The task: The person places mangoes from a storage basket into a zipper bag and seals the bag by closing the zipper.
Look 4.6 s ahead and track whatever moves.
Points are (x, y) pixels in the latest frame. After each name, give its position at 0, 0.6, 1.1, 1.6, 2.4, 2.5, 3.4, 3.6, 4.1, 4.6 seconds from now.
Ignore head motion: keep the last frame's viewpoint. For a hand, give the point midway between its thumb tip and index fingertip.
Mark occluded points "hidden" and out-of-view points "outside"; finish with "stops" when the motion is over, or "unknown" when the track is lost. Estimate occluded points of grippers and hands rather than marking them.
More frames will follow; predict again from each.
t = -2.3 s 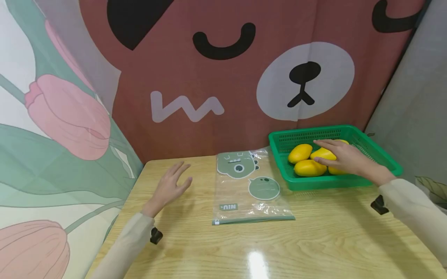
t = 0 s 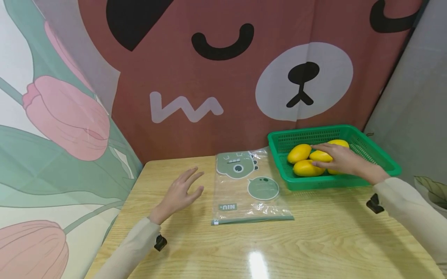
left hand: (205, 181) (208, 184) (211, 187) (213, 189) (217, 197) (218, 198) (224, 207) (225, 210) (228, 214) (228, 216)
right hand: (315, 156) (313, 159) (311, 160) (312, 162) (311, 163) stops

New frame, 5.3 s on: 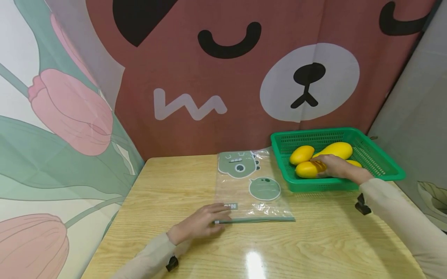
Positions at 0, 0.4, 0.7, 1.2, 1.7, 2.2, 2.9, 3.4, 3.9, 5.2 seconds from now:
left hand: (230, 224) (230, 226) (230, 227) (230, 223) (230, 222) (231, 223) (231, 222) (231, 221) (232, 220) (229, 215)

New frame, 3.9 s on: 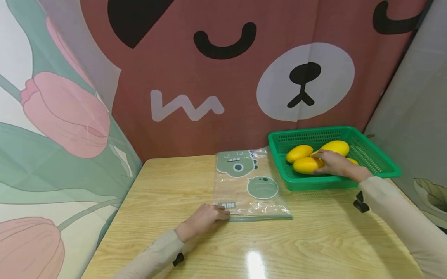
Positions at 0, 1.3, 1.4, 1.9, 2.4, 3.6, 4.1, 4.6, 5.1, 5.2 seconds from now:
left hand: (230, 220) (227, 214) stops

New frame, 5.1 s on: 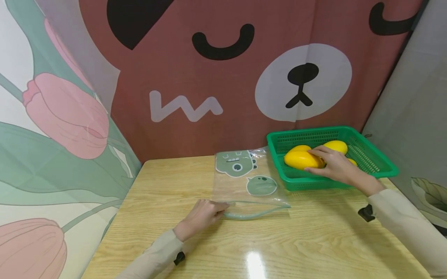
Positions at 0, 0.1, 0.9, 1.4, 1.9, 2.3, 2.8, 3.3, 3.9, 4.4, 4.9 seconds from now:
yellow mango: (303, 160) (303, 160) (298, 163) (296, 165) (293, 167) (290, 169) (288, 172) (284, 175) (281, 179) (276, 184) (272, 189)
right hand: (310, 162) (309, 163) (306, 165) (303, 166) (301, 168) (298, 170) (293, 173) (290, 177) (288, 180) (284, 186) (278, 191)

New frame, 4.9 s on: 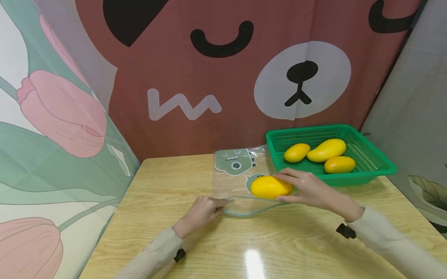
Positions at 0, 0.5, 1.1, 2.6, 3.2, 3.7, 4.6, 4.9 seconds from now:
yellow mango: (271, 188) (267, 193) (262, 200) (252, 208) (252, 207) (252, 206) (248, 204) (246, 203)
right hand: (278, 190) (272, 195) (267, 201) (255, 210) (254, 209) (256, 212) (251, 211) (250, 208)

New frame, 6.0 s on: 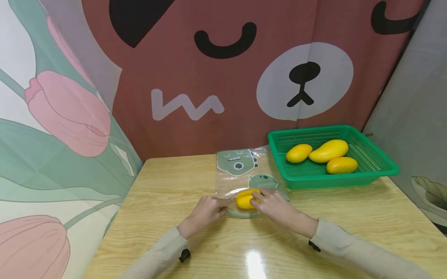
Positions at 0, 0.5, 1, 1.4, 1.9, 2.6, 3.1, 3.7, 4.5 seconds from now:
right hand: (259, 203) (260, 203) (262, 202) (262, 201) (263, 200) (265, 200) (267, 199) (269, 196) (277, 187)

